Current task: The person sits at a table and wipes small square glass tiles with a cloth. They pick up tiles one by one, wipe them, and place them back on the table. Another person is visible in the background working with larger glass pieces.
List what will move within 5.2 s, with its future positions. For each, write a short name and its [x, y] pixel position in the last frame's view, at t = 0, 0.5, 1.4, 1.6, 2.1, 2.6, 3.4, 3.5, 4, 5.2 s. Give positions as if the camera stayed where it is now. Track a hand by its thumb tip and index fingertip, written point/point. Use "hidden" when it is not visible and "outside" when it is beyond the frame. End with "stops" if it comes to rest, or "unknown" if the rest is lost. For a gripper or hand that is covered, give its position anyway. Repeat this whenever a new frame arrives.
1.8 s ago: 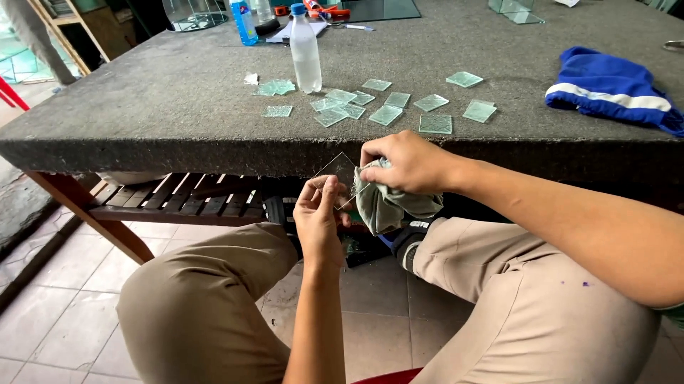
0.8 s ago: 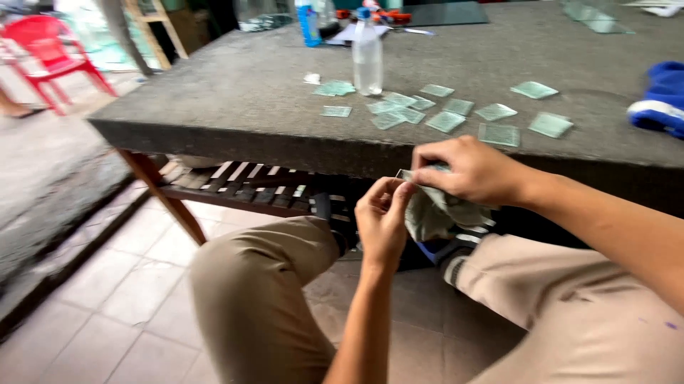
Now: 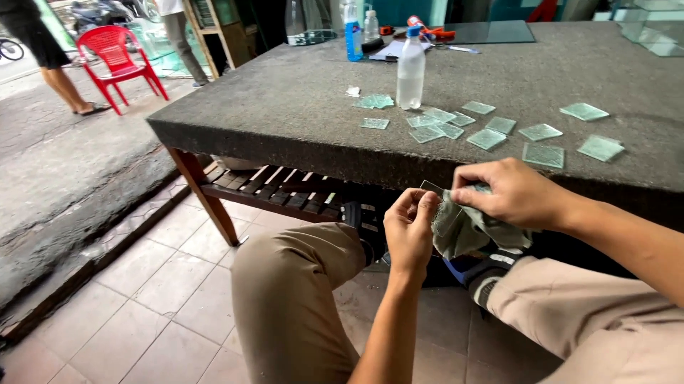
grey-green cloth: [470, 226] [465, 224] [472, 228] [468, 234] [473, 243] [486, 225] [479, 221] [478, 225] [473, 228] [479, 224]
small square glass tile: [436, 201] [427, 197] [429, 199] [430, 199] [423, 200] [443, 210] [441, 205] [440, 207] [443, 209] [446, 212]
left hand: [438, 194]/[445, 201] [424, 187]/[433, 198] [416, 190]/[415, 195] [417, 191]/[416, 198] [407, 194]/[407, 199] [455, 200]/[433, 193] [448, 196]/[429, 195] [449, 197]/[430, 196] [444, 195]/[435, 190] [440, 195]/[434, 201]
right hand: [454, 196]/[460, 204] [454, 196]/[458, 204] [446, 199]/[450, 210] [450, 193]/[451, 206] [444, 212]/[451, 224] [451, 185]/[456, 197] [455, 179]/[461, 199] [453, 180]/[459, 202] [452, 191]/[456, 206] [453, 194]/[461, 206]

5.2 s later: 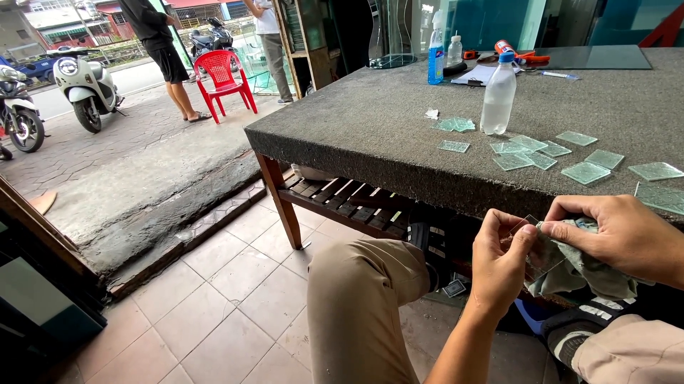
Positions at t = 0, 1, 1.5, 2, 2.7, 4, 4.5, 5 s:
grey-green cloth: [575, 265] [581, 266] [584, 265] [587, 265] [586, 262] [579, 267] [581, 268] [581, 277]
small square glass tile: [537, 245] [539, 246] [543, 245] [536, 240] [531, 241] [535, 251] [527, 244] [516, 239]
left hand: [531, 226]/[523, 232] [534, 226]/[526, 236] [547, 236]/[548, 248] [533, 228]/[536, 241] [527, 223]/[516, 227] [552, 241]/[535, 237] [528, 226]/[518, 231] [519, 222]/[509, 228]
right hand: [545, 228]/[553, 242] [545, 229]/[551, 242] [551, 228]/[559, 233] [553, 224]/[559, 236] [545, 216]/[550, 225] [546, 219]/[555, 227] [543, 222]/[550, 233] [536, 229]/[545, 241]

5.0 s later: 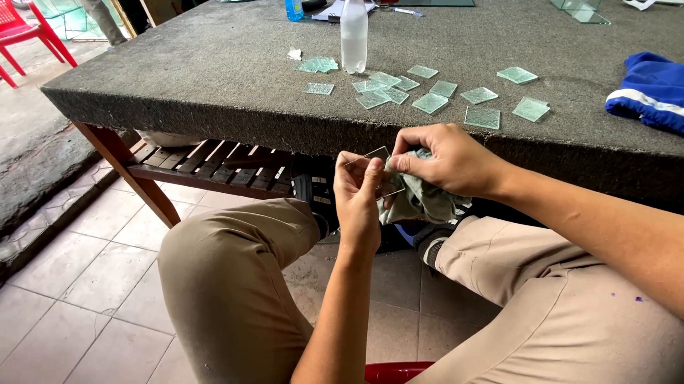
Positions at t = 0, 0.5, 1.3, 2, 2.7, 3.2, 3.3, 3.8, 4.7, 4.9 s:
grey-green cloth: [427, 198] [412, 192] [423, 195] [428, 182] [422, 190] [416, 187] [424, 180] [428, 183] [420, 198] [417, 199]
small square glass tile: [376, 174] [364, 155] [380, 165] [392, 171] [383, 169] [369, 156] [388, 166] [384, 171] [374, 166] [362, 168]
left hand: [377, 157]/[369, 165] [366, 153]/[362, 162] [379, 156]/[372, 159] [390, 160]/[382, 167] [381, 159]/[374, 164] [377, 157]/[364, 158] [393, 161]/[375, 153] [393, 162]/[383, 159] [373, 158]/[360, 158] [358, 156]/[349, 163]
right hand: [389, 161]/[399, 171] [388, 161]/[395, 171] [395, 156]/[400, 160] [404, 137]/[405, 154] [398, 155]/[399, 166] [388, 158]/[392, 161] [392, 144]/[396, 142] [390, 152]/[395, 150] [391, 167]/[399, 176] [389, 163]/[396, 172]

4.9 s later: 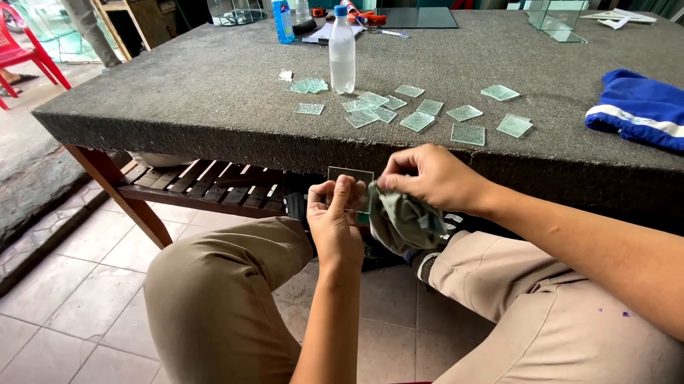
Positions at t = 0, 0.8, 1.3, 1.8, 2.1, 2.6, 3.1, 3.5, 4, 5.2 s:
grey-green cloth: [404, 219] [404, 219] [406, 211] [393, 224] [395, 210] [400, 222] [401, 229] [402, 225] [397, 227] [395, 236]
small square glass tile: [349, 189] [360, 185] [369, 187] [351, 186] [367, 195] [362, 194] [358, 193] [363, 199] [358, 206] [352, 205]
left hand: [345, 177]/[337, 184] [356, 180]/[351, 178] [360, 179]/[352, 179] [342, 178]/[357, 174] [353, 177]/[367, 185] [346, 176]/[359, 188] [339, 179]/[344, 184] [337, 182]/[372, 171] [340, 185]/[362, 157] [339, 185]/[361, 161]
right hand: [376, 184]/[383, 193] [371, 186]/[375, 188] [374, 181]/[379, 185] [356, 203]/[364, 203] [367, 178]/[373, 183] [367, 194]/[372, 201] [367, 197]/[374, 200] [362, 192]/[367, 193] [357, 200]/[362, 200] [360, 211]/[357, 208]

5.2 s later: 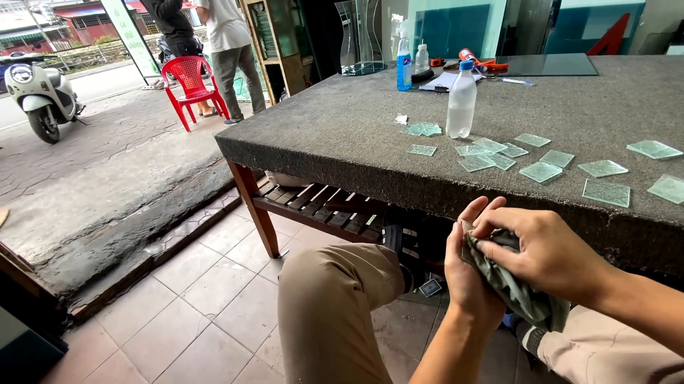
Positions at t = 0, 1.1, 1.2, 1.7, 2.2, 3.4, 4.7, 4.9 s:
grey-green cloth: [515, 283] [510, 276] [508, 285] [534, 281] [577, 281] [550, 200] [518, 257] [529, 258]
small square glass tile: [471, 243] [473, 243] [466, 240] [471, 237] [370, 138] [386, 135] stops
small square glass tile: [422, 150] [422, 150] [422, 150] [422, 150] [422, 150] [494, 145] [470, 188] [472, 189]
left hand: [459, 222]/[484, 202] [459, 223]/[484, 200] [454, 222]/[480, 198] [443, 215]/[465, 222] [367, 128]/[355, 136] [493, 157]/[491, 153] [465, 193]/[469, 199] [463, 193]/[469, 201]
right hand: [478, 250]/[476, 247] [480, 247]/[473, 238] [472, 252]/[467, 243] [491, 239]/[494, 236] [531, 240]/[534, 243] [553, 149]/[546, 155] [484, 205]/[490, 214] [486, 216]/[495, 221]

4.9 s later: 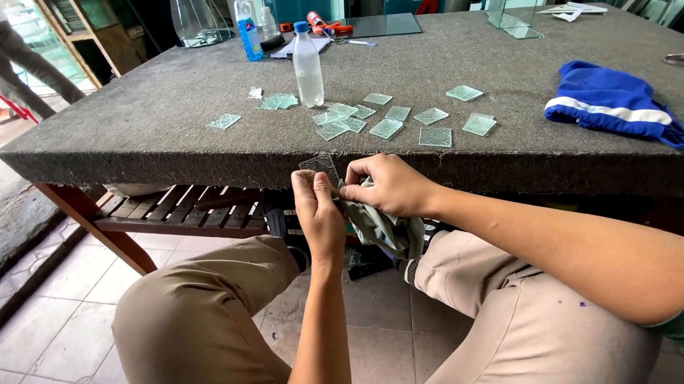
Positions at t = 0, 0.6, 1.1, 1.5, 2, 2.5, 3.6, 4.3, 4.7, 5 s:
grey-green cloth: [383, 224] [384, 202] [381, 204] [376, 202] [377, 207] [384, 205] [379, 213] [381, 220] [380, 226] [385, 213]
small square glass tile: [318, 171] [346, 181] [335, 179] [334, 173] [333, 174] [330, 186] [334, 185] [333, 181] [332, 186] [345, 184]
left hand: [315, 174]/[322, 181] [347, 177]/[353, 186] [330, 176]/[343, 186] [339, 177]/[344, 188] [339, 176]/[344, 189] [350, 179]/[329, 167] [331, 175]/[318, 173] [332, 174]/[321, 177] [331, 178]/[316, 187] [341, 179]/[335, 175]
right hand: [338, 194]/[348, 196] [347, 163]/[353, 169] [346, 169]/[354, 173] [341, 157]/[347, 166] [342, 173]/[350, 182] [348, 168]/[354, 171] [342, 175]/[346, 180] [344, 178]/[349, 183] [346, 183]/[352, 188] [348, 170]/[351, 178]

